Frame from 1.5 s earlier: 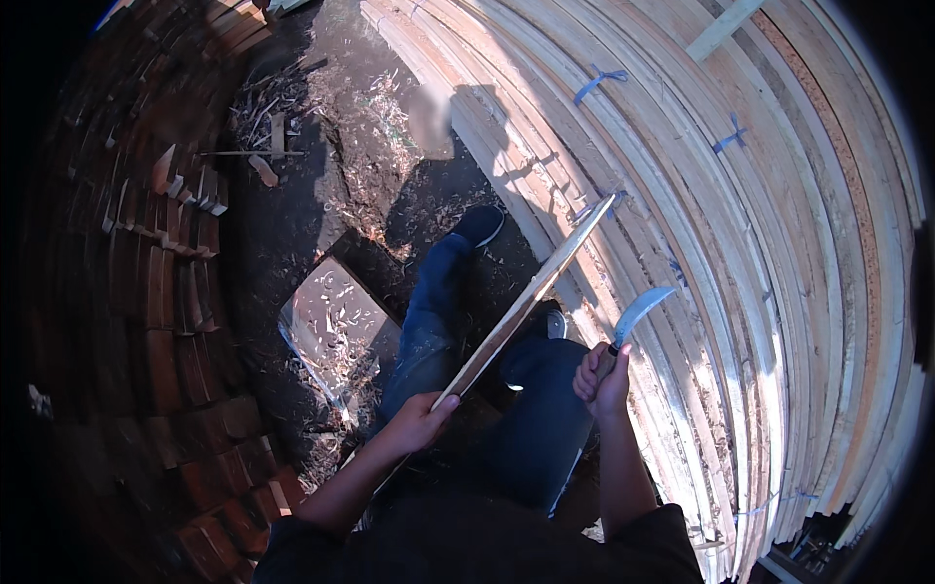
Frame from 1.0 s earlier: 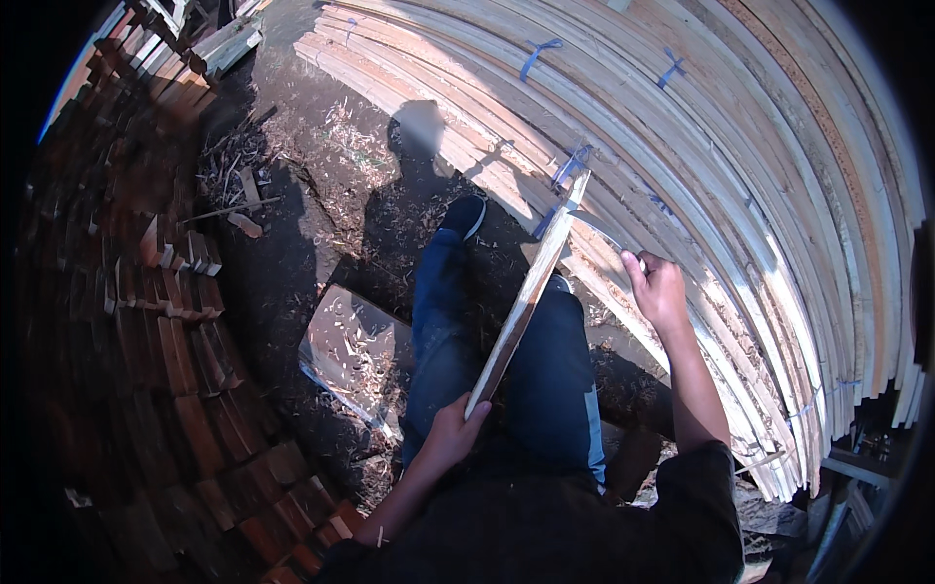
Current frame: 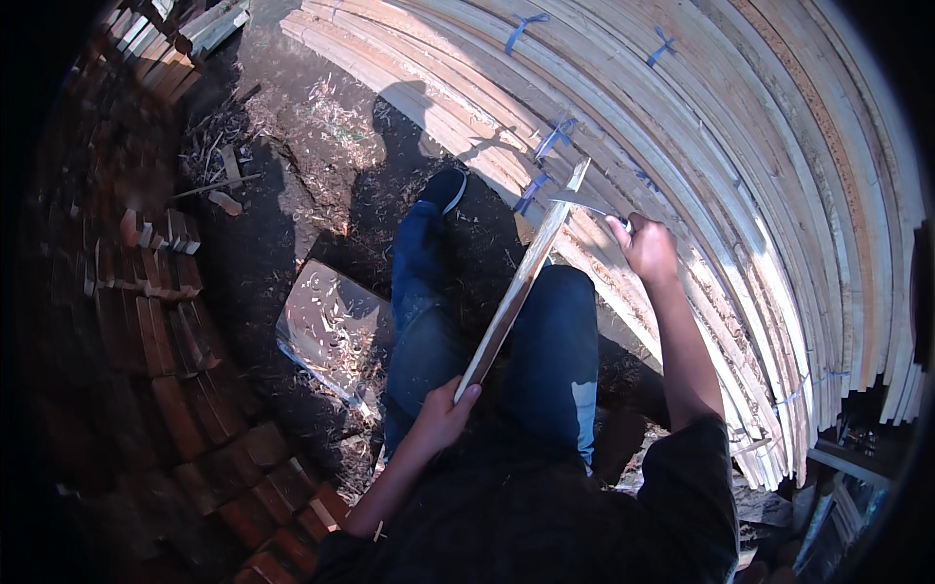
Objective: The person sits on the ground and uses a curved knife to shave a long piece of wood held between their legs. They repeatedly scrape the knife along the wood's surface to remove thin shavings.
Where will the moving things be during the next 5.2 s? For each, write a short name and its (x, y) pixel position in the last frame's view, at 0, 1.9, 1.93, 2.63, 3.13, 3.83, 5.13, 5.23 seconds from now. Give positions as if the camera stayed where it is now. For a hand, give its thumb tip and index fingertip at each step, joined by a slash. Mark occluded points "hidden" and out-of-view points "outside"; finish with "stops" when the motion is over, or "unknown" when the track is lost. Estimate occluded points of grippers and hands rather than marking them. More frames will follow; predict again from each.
long wooden strip: (504, 318) (511, 355) (513, 356) (465, 355) (467, 356) (473, 356) stops
curved knife with wooden handle: (599, 212) (578, 289) (579, 289) (516, 296) (525, 290) (556, 255) (554, 270) (534, 291)
left hand: (477, 386)/(473, 392) (514, 373)/(489, 372) (516, 375)/(492, 373) (469, 376)/(449, 376) (474, 369)/(456, 368) (478, 372)/(456, 370) (485, 371)/(461, 369) (486, 371)/(461, 370)
right hand: (607, 218)/(633, 233) (579, 311)/(604, 315) (582, 313)/(607, 317) (524, 315)/(561, 322) (543, 297)/(573, 303) (560, 278)/(593, 289) (561, 296)/(589, 302) (547, 307)/(583, 313)

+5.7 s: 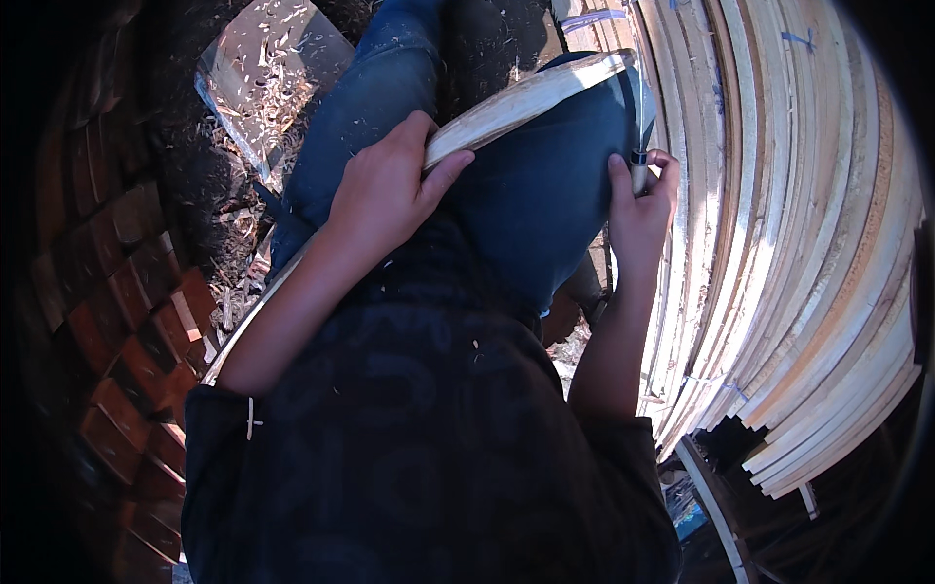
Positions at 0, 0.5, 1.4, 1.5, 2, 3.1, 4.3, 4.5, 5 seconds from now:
long wooden strip: (453, 137) (444, 139) (439, 143) (438, 140) (416, 155) (410, 159) stops
curved knife with wooden handle: (641, 128) (587, 111) (581, 136) (578, 132) (587, 132) (646, 114) (568, 122) (565, 126) (559, 122)
left hand: (470, 156)/(428, 143) (469, 163)/(428, 141) (453, 170)/(432, 135) (452, 170)/(431, 134) (395, 217)/(350, 130) (382, 207)/(358, 189) stops
right hand: (624, 151)/(652, 160) (595, 152)/(593, 130) (589, 179)/(589, 152) (588, 176)/(586, 155) (614, 165)/(600, 151) (637, 154)/(634, 135) (585, 164)/(580, 145) (584, 163)/(576, 144) (590, 159)/(563, 139)

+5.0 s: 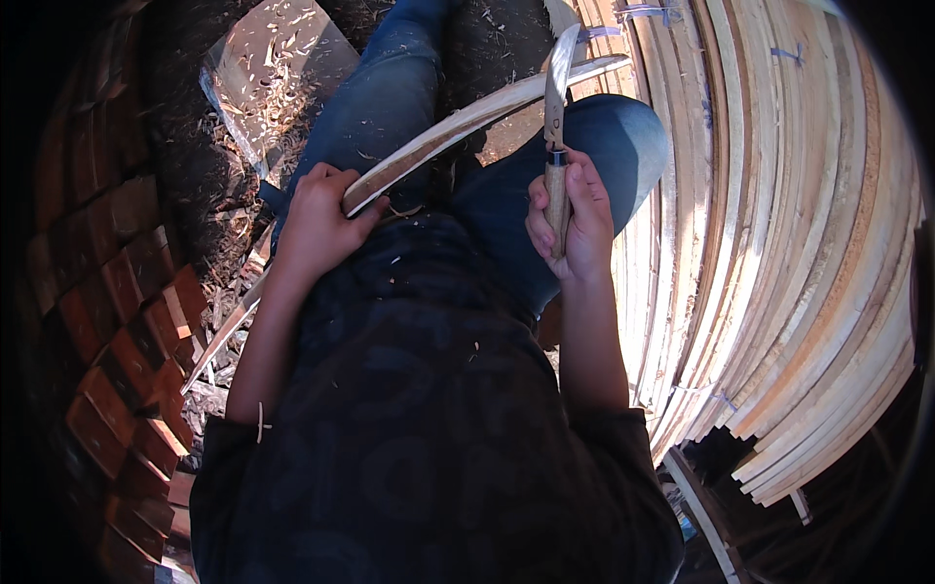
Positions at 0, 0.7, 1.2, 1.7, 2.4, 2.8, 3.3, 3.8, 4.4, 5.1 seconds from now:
curved knife with wooden handle: (554, 128) (500, 142) (555, 125) (564, 117) (547, 128) (605, 114) (545, 112) (591, 110) (541, 122) (542, 131)
right hand: (582, 163)/(557, 145) (552, 167)/(538, 153) (577, 162)/(566, 149) (596, 151)/(583, 136) (572, 161)/(551, 149) (609, 146)/(595, 127) (567, 149)/(555, 135) (612, 142)/(587, 126) (563, 153)/(549, 148) (564, 167)/(546, 155)

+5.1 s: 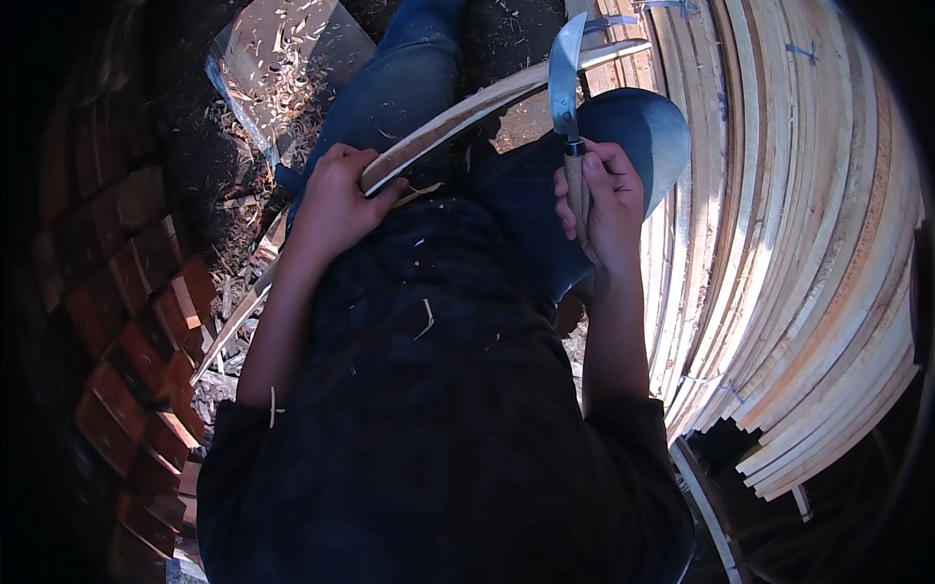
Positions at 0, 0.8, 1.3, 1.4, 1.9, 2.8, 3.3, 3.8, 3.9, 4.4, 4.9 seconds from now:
long wooden strip: (424, 137) (387, 164) (387, 169) (383, 175) (382, 174) (381, 179) stops
curved knife with wooden handle: (567, 120) (616, 98) (607, 104) (591, 98) (612, 88) (586, 101) (557, 103) (552, 106) (623, 98) (563, 100) (585, 93)
left hand: (399, 186)/(383, 168) (288, 292)/(279, 263) (296, 282)/(291, 278) (297, 281)/(291, 274) (296, 280)/(293, 267) (290, 280)/(291, 267) (291, 279)/(289, 272) stops
right hand: (589, 156)/(571, 144) (599, 146)/(604, 124) (610, 145)/(615, 126) (606, 143)/(610, 123) (593, 135)/(591, 119) (612, 136)/(594, 118) (582, 137)/(577, 122) (592, 143)/(571, 125) (630, 133)/(616, 113) (597, 131)/(588, 115) (590, 141)/(588, 119)

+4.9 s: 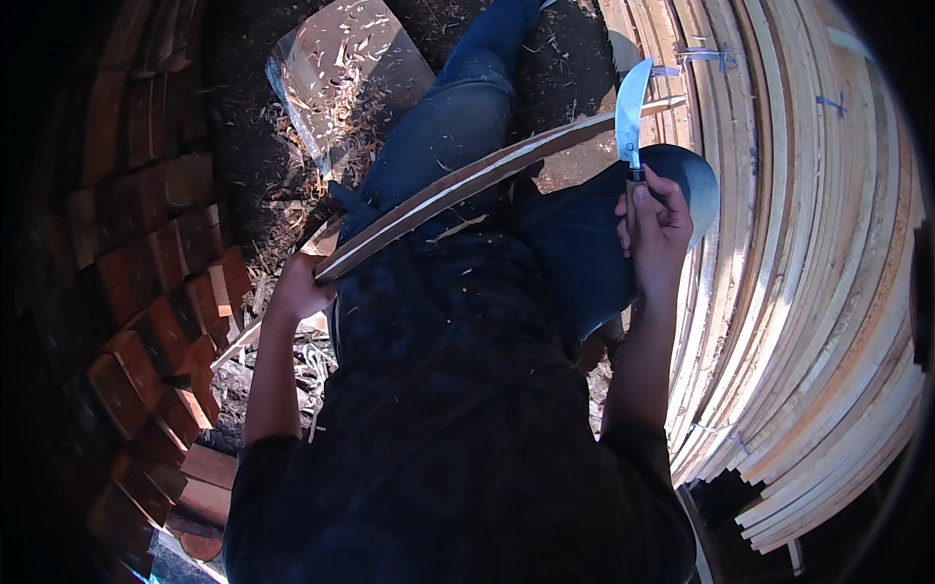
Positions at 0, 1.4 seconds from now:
curved knife with wooden handle: (628, 149) (595, 167)

